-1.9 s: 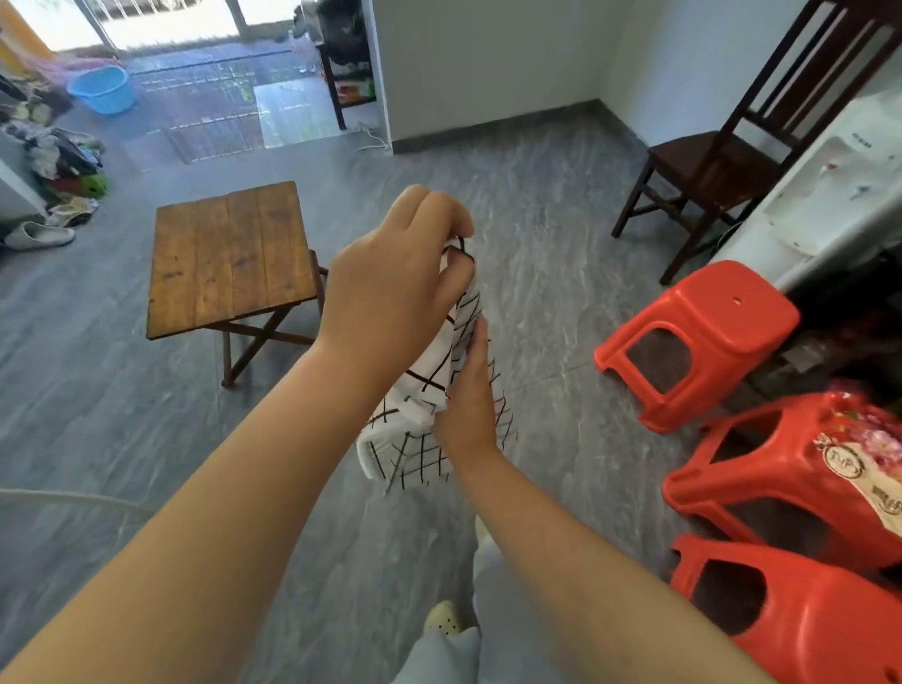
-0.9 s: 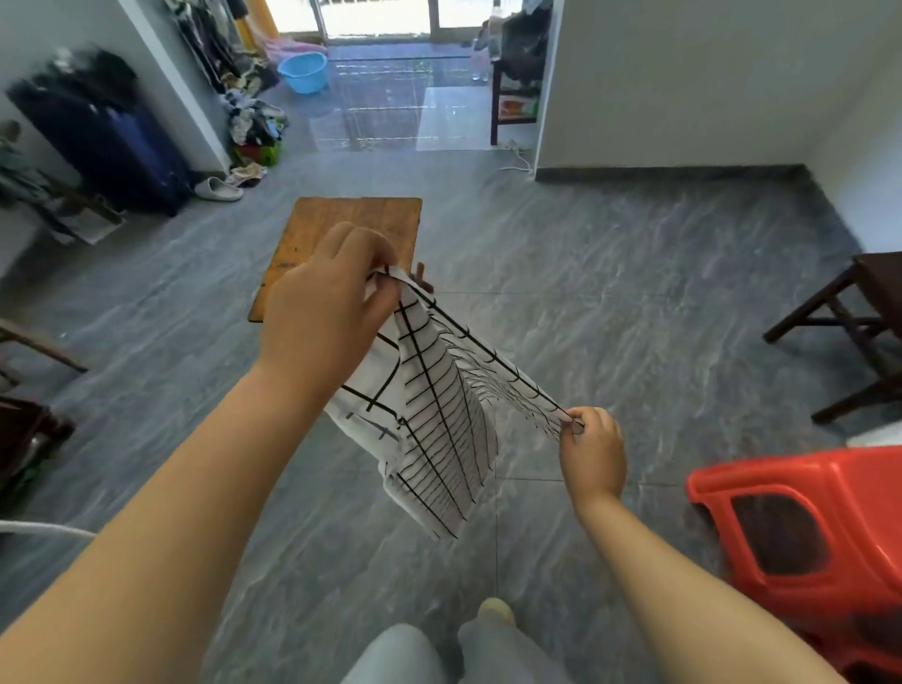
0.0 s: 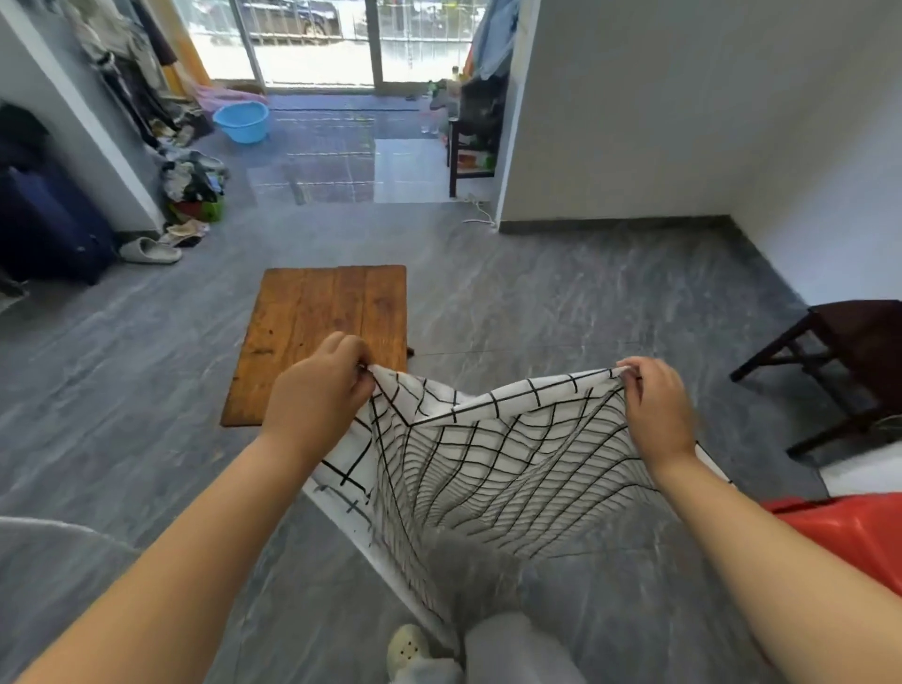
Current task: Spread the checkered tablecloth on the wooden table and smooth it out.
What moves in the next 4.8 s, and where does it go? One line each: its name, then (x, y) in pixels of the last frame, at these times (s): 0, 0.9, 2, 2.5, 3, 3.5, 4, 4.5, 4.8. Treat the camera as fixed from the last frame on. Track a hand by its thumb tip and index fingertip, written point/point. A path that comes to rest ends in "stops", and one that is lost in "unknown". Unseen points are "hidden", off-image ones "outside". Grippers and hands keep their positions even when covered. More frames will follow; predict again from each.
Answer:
white checkered tablecloth: (486, 465) (539, 246) (392, 108) (261, 108) (198, 134) (222, 147) (265, 140) (291, 130) (293, 116)
left hand: (368, 370)/(359, 365) (499, 172)/(497, 169) (325, 26)/(323, 23) (156, 44)/(153, 37) (85, 84)/(82, 81) (116, 114)/(110, 114) (164, 101)/(162, 107) (195, 73)/(195, 79) (195, 51)/(197, 57)
right hand: (625, 368)/(617, 371) (655, 188)/(648, 189) (471, 83)/(470, 85) (346, 91)/(349, 96) (285, 105)/(289, 109) (307, 110)/(309, 116) (341, 98)/(342, 104) (361, 83)/(364, 89) (357, 68)/(362, 74)

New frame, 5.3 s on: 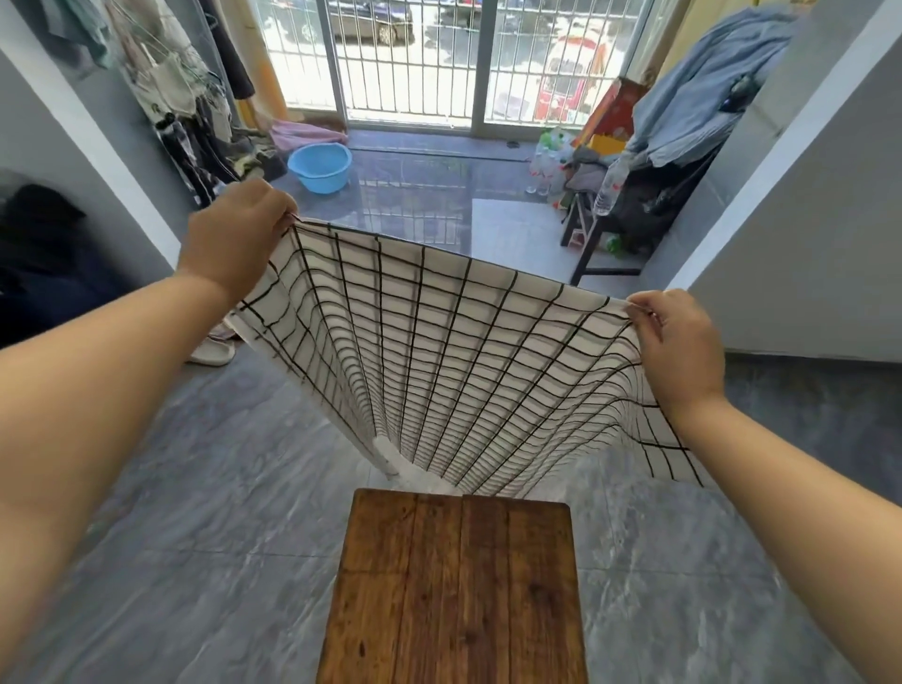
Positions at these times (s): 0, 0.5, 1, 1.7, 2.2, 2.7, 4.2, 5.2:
white checkered tablecloth: (451, 360) (439, 430) (432, 561) outside outside outside outside outside
left hand: (289, 214)/(284, 206) (269, 358)/(263, 349) (244, 540)/(244, 533) outside outside outside outside outside
right hand: (631, 305)/(627, 306) (621, 365)/(618, 362) (620, 558)/(610, 552) outside outside outside outside outside

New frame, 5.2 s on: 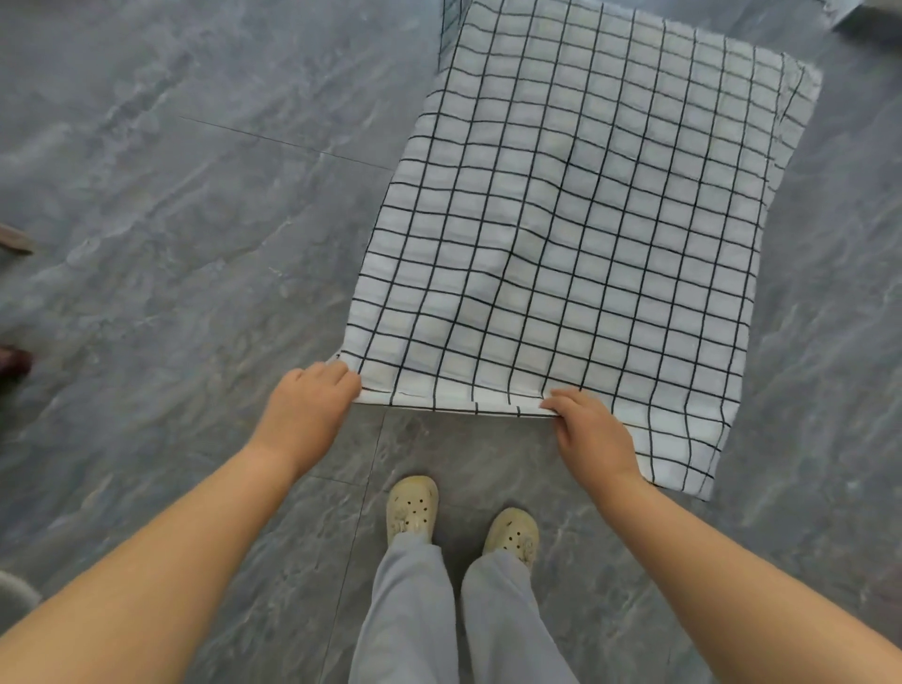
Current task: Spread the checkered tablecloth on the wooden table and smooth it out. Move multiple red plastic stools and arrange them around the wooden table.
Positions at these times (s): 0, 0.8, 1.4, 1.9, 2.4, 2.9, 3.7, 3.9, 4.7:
white checkered tablecloth: (578, 240) (585, 236) (556, 237) (548, 243) (527, 239) (546, 246) (547, 197) stops
left hand: (321, 412)/(340, 402) (441, 387)/(457, 327) (439, 350)/(491, 285) (510, 371)/(513, 297) (598, 377)/(627, 343) (596, 380)/(626, 340) (738, 426)/(766, 357) outside unknown
right hand: (559, 415)/(544, 403) (610, 421)/(614, 377) (729, 432)/(719, 349) (717, 424)/(759, 372) (717, 465)/(732, 437) (753, 491)/(775, 459) (824, 499)/(853, 477) outside unknown

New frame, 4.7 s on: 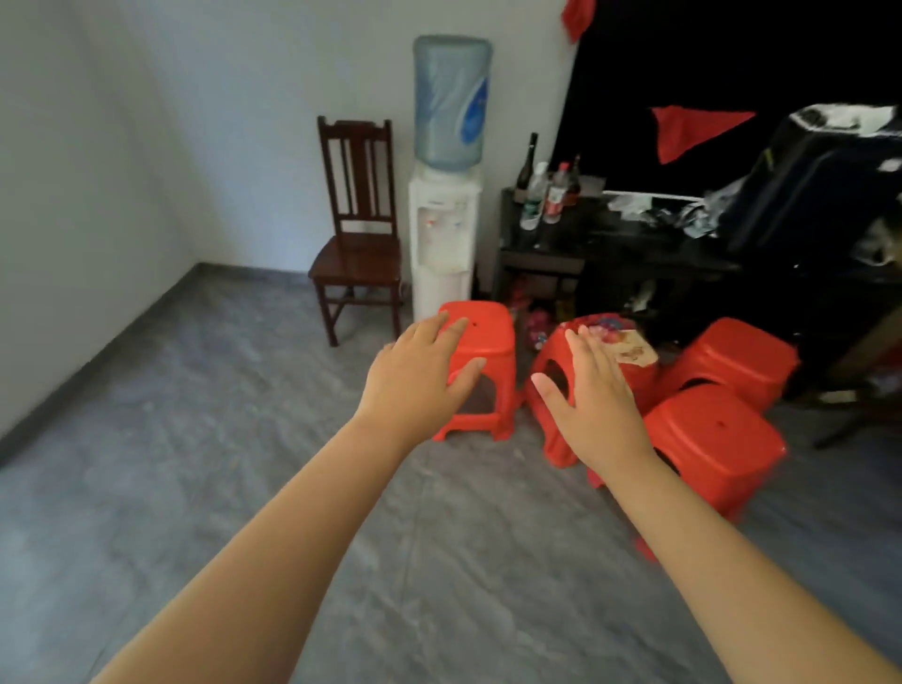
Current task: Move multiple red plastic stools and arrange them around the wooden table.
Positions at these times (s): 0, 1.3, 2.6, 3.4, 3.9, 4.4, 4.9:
plain red plastic stool: (476, 360) (476, 360) (480, 366) (373, 394) (220, 471) (121, 568) (105, 601)
left hand: (480, 358)/(460, 313) (470, 275)/(450, 257) (463, 335)/(433, 325) (350, 373)/(319, 384) (177, 469)/(131, 494) (77, 567)/(20, 621) (96, 598)/(6, 651)
right hand: (537, 372)/(571, 325) (509, 276)/(532, 261) (487, 331)/(510, 320) (376, 356)/(387, 332) (216, 429)/(221, 399) (130, 516)/(118, 481) (118, 529)/(118, 503)

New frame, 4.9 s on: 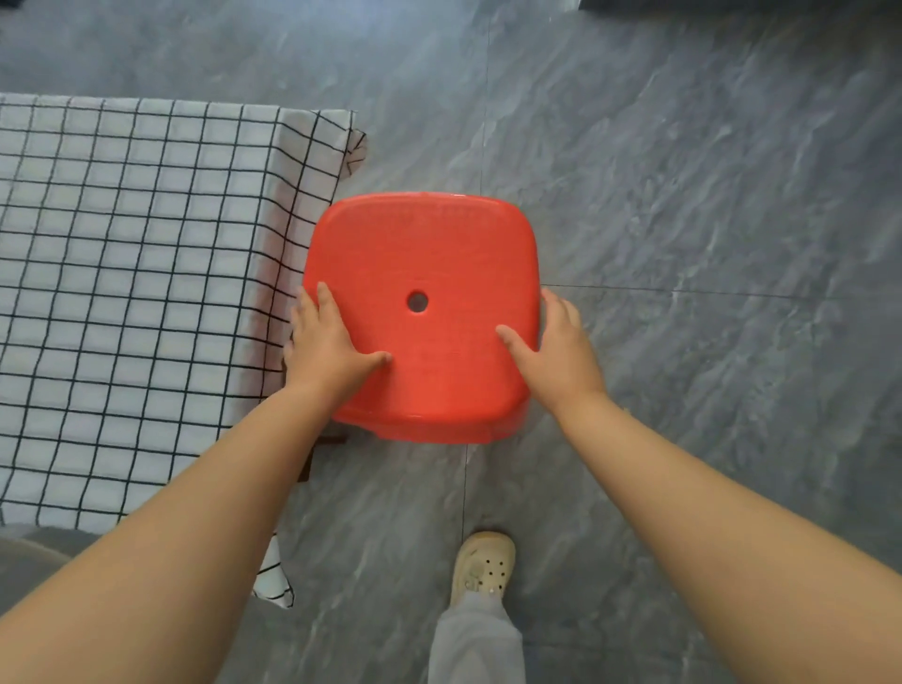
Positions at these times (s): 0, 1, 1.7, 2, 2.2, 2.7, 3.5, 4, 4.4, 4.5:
plain red plastic stool: (420, 313) hidden hidden hidden hidden (414, 333) stops
left hand: (394, 351)/(314, 279) outside outside outside outside unknown
right hand: (499, 326)/(548, 283) outside outside outside outside unknown

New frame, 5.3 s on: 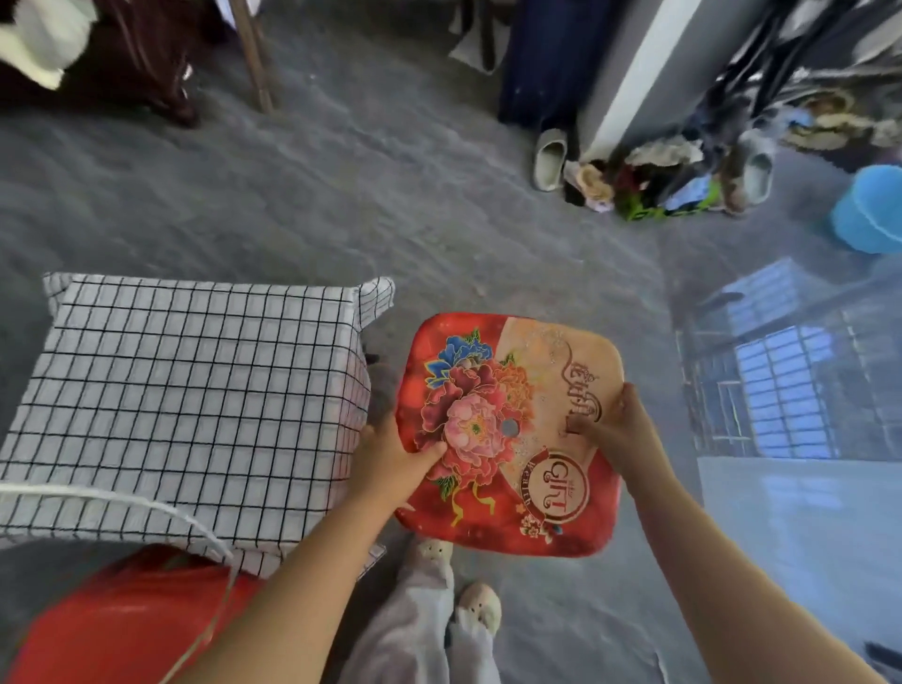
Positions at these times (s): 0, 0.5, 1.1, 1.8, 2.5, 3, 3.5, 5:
red stool with floral seat: (507, 430) (481, 428) (447, 421) (447, 421) hidden hidden hidden hidden
left hand: (452, 440)/(415, 417) (431, 423)/(409, 415) (405, 368)/(347, 329) unknown
right hand: (564, 419)/(609, 388) (517, 405)/(553, 381) (491, 368)/(528, 323) unknown

